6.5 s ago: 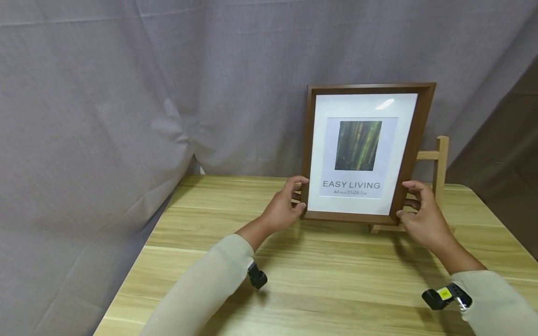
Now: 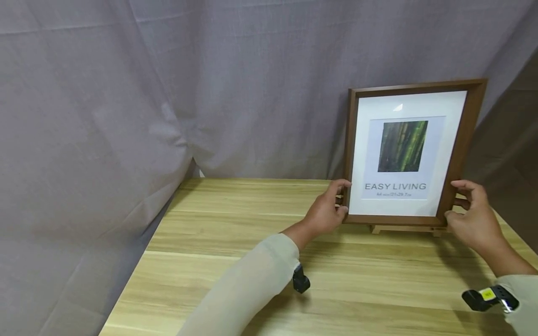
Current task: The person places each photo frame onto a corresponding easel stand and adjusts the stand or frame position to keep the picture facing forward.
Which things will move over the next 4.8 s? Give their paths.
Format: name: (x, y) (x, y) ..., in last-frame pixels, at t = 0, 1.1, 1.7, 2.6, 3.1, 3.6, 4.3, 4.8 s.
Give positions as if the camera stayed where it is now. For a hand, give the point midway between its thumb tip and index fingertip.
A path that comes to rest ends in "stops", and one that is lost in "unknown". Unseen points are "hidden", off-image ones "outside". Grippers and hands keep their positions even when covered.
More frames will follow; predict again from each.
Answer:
right hand: (457, 195) (458, 196) (459, 197) (460, 197) (462, 198) (461, 197) (461, 197) (452, 205)

